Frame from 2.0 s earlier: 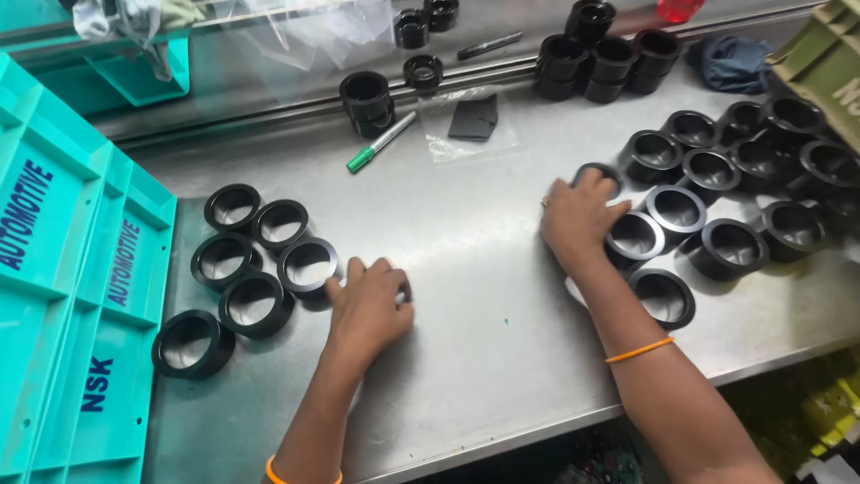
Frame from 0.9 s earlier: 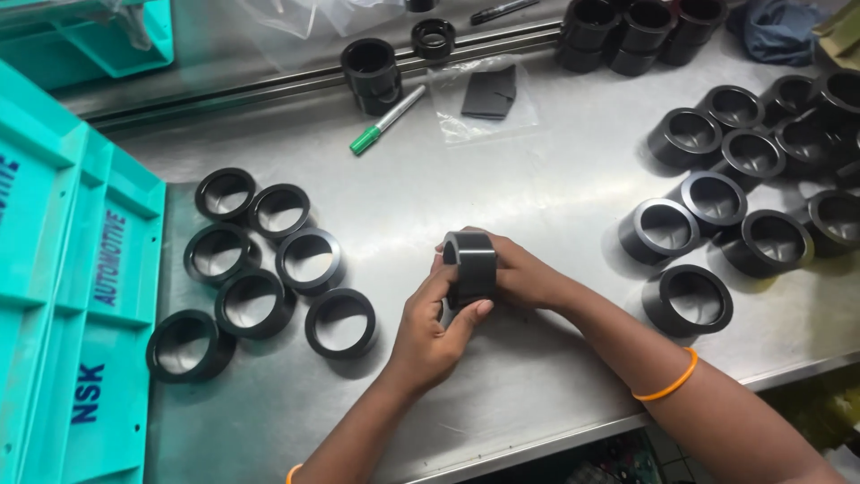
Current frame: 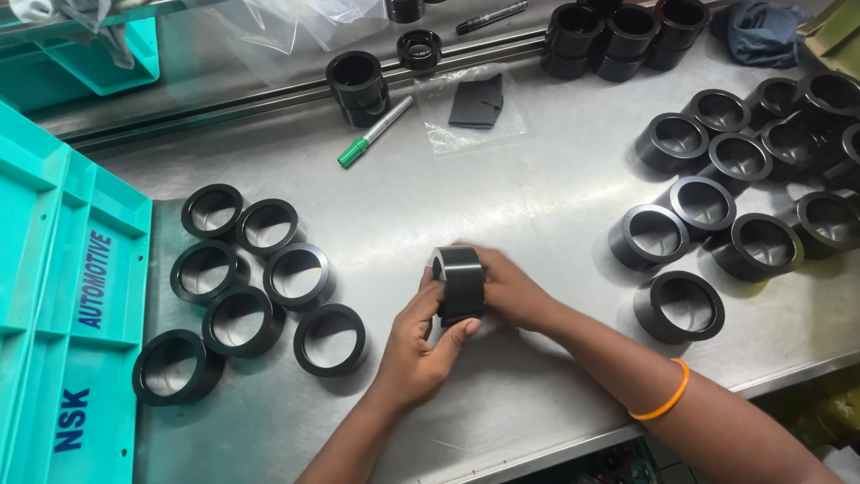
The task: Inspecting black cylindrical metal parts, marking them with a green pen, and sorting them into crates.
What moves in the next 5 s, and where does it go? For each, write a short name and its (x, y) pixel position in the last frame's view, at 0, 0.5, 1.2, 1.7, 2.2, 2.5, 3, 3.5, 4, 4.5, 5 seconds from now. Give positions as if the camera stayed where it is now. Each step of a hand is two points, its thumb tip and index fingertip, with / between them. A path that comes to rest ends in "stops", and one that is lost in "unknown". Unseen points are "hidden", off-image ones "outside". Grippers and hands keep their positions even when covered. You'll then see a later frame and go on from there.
black metal ring: (458, 282) (421, 271) (412, 311) (350, 299) (341, 315) stops
black metal ring: (649, 238) (649, 238) (649, 238) (570, 207) (455, 285) (462, 291) (460, 290) (441, 278) (391, 292) (438, 305) (347, 265)
left hand: (478, 323)/(476, 297) (375, 265)/(415, 261) (404, 301)/(371, 229) (395, 302)/(365, 260) (468, 317)/(475, 301) (479, 333)/(474, 303) (484, 332)/(480, 303) (446, 299)/(454, 285) (334, 267)/(393, 241) (459, 313)/(380, 225) (381, 298)/(373, 247)
right hand: (454, 290)/(435, 272) (439, 285)/(434, 247) (505, 302)/(470, 339) (543, 228)/(532, 202) (450, 282)/(430, 263) (450, 279)/(435, 250) (450, 287)/(436, 256) (458, 269)/(440, 239) (446, 321)/(425, 295) (490, 262)/(456, 254) (527, 230)/(557, 183)

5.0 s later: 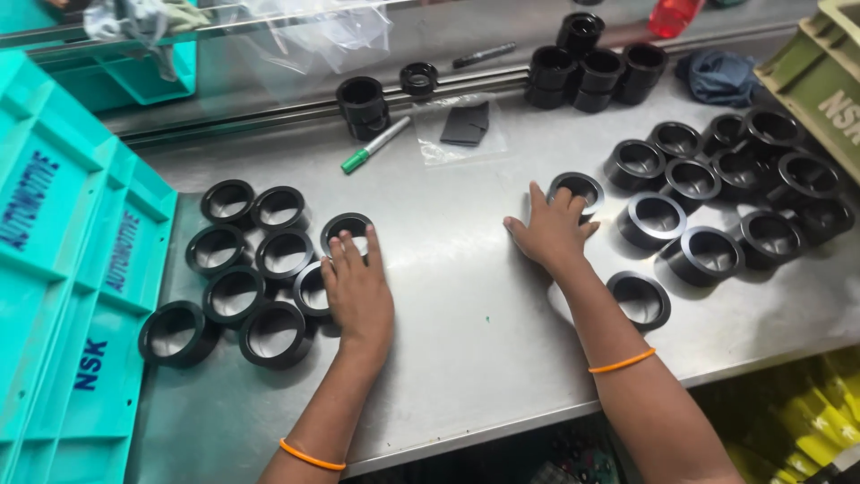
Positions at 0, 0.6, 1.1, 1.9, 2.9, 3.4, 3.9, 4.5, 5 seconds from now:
black metal ring: (347, 235) (332, 237) (339, 217) stops
black metal ring: (575, 196) (502, 198) (440, 260) (453, 265) (401, 285) (401, 282) (369, 255) stops
black metal ring: hidden hidden hidden hidden (555, 197) (581, 199) (460, 257) (447, 240) (443, 233)
left hand: (374, 273)/(370, 227) (375, 267)/(348, 231) (465, 285)/(463, 271) (459, 290)/(467, 274) (371, 250)/(375, 221) (433, 300)/(430, 271) (439, 286)/(433, 254) (466, 291)/(474, 275) (455, 288)/(467, 278)
right hand: (506, 225)/(535, 187) (496, 215)/(483, 196) (444, 271)/(431, 272) (444, 259)/(433, 232) (443, 362)/(395, 326) (550, 197)/(583, 161) (474, 253)/(460, 218) (451, 268)/(439, 247) (438, 266)/(427, 237)

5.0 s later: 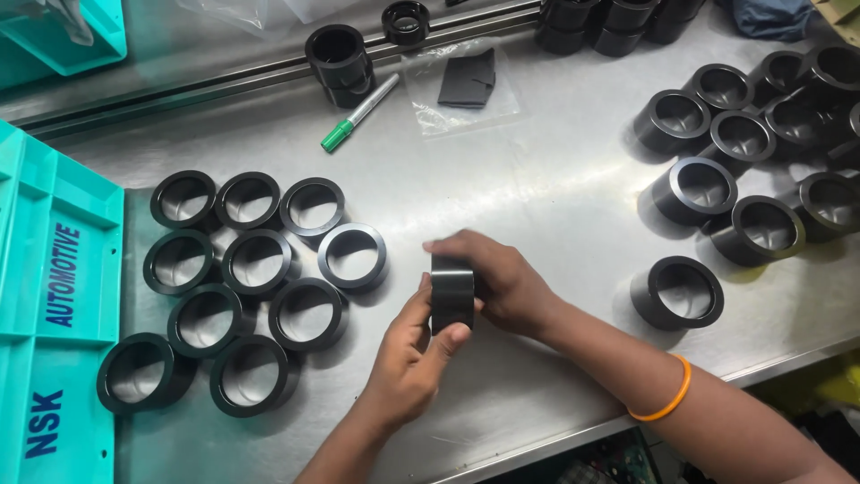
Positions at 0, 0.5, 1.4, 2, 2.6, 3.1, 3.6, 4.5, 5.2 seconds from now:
black metal ring: (453, 293) (439, 300) (400, 376) (342, 368) (392, 370) (423, 364) (408, 350) (401, 355) (398, 356)
left hand: (463, 323)/(477, 304) (400, 284)/(432, 293) (364, 324)/(344, 232) (318, 288)/(378, 262) (341, 286)/(397, 256) (409, 297)/(409, 281) (431, 341)/(402, 280) (398, 294)/(404, 297) (396, 294)/(403, 294)
right hand: (440, 286)/(424, 249) (450, 273)/(430, 241) (453, 368)/(430, 330) (445, 277)/(433, 268) (444, 277)/(419, 249) (450, 366)/(406, 274) (471, 343)/(430, 264) (471, 282)/(445, 284) (477, 302)/(471, 309)

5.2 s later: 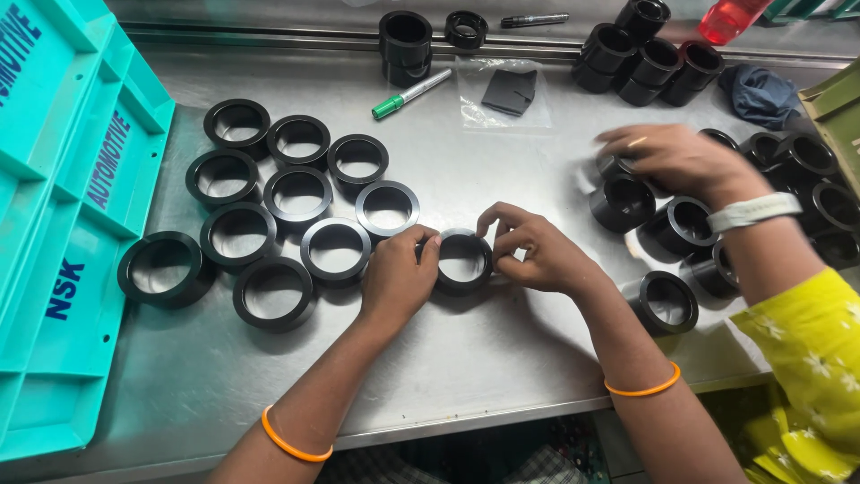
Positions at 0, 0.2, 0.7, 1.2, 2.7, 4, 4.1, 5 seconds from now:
green paint marker: (413, 93) (413, 93) (413, 93) (413, 93) (413, 93) (493, 128) (545, 179) (655, 172)
green marker cap: (387, 106) (387, 106) (387, 106) (387, 106) (387, 106) (456, 135) (492, 180) (442, 220)
clear plastic bag with dark sheets: (507, 93) (507, 93) (507, 93) (507, 93) (507, 93) (514, 93) (525, 114) (525, 114)
left hand: (437, 237)/(438, 243) (456, 260)/(436, 231) (461, 287)/(437, 232) (471, 285)/(435, 227) (483, 235)/(450, 230) (447, 144)/(439, 135) (482, 185)/(478, 179) (483, 267)/(444, 221)
right hand: (503, 262)/(496, 268) (494, 254)/(480, 243) (485, 246)/(472, 229) (487, 242)/(474, 228) (489, 239)/(477, 229) (497, 199)/(487, 178) (530, 182)/(509, 169) (617, 155)/(638, 134)

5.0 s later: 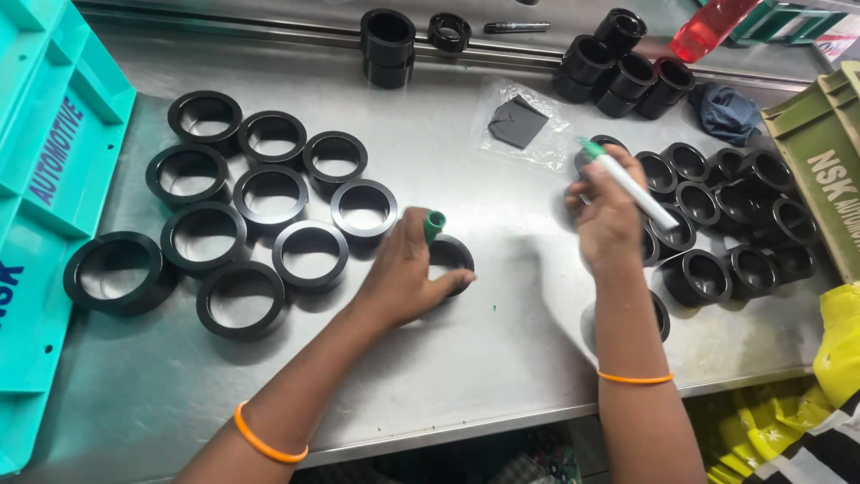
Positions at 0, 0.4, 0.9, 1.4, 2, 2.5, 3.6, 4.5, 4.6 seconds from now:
green paint marker: (632, 186) (526, 206) (517, 218) (494, 223) (516, 208) (510, 216) (523, 211) (557, 197) (573, 200)
right hand: (600, 168)/(619, 150) (488, 228)/(488, 225) (473, 237)/(479, 233) (459, 241)/(471, 241) (477, 224)/(484, 227) (464, 236)/(476, 238) (478, 223)/(485, 230) (500, 208)/(505, 215) (536, 199)/(529, 198)

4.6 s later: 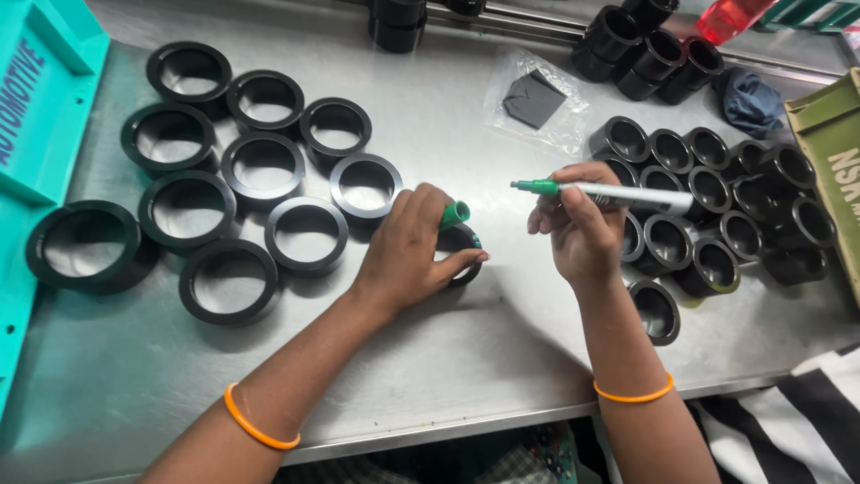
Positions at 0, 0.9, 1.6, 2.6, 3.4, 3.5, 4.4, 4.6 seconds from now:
black metal ring: (454, 255) (465, 253) (332, 293) (281, 317) stops
black metal ring: (611, 177) (611, 177) (622, 177) (588, 180) (529, 210) (520, 210) (499, 202) (505, 204)
green paint marker: (603, 194) (549, 187) (387, 147) stops
green marker cap: (454, 214) (521, 143) (374, 105) stops
left hand: (491, 264)/(449, 217) (495, 283)/(486, 186) (359, 352)/(389, 310) (538, 167)/(530, 129) (566, 242)/(559, 216) (549, 238)/(548, 225) (540, 217)/(546, 205) (523, 194)/(540, 213)
right hand: (564, 191)/(555, 188) (547, 179)/(547, 161) (559, 198)/(586, 162) (563, 195)/(549, 179) (524, 200)/(506, 194) (521, 209)/(515, 180) (500, 225)/(476, 200) (502, 199)/(489, 185)

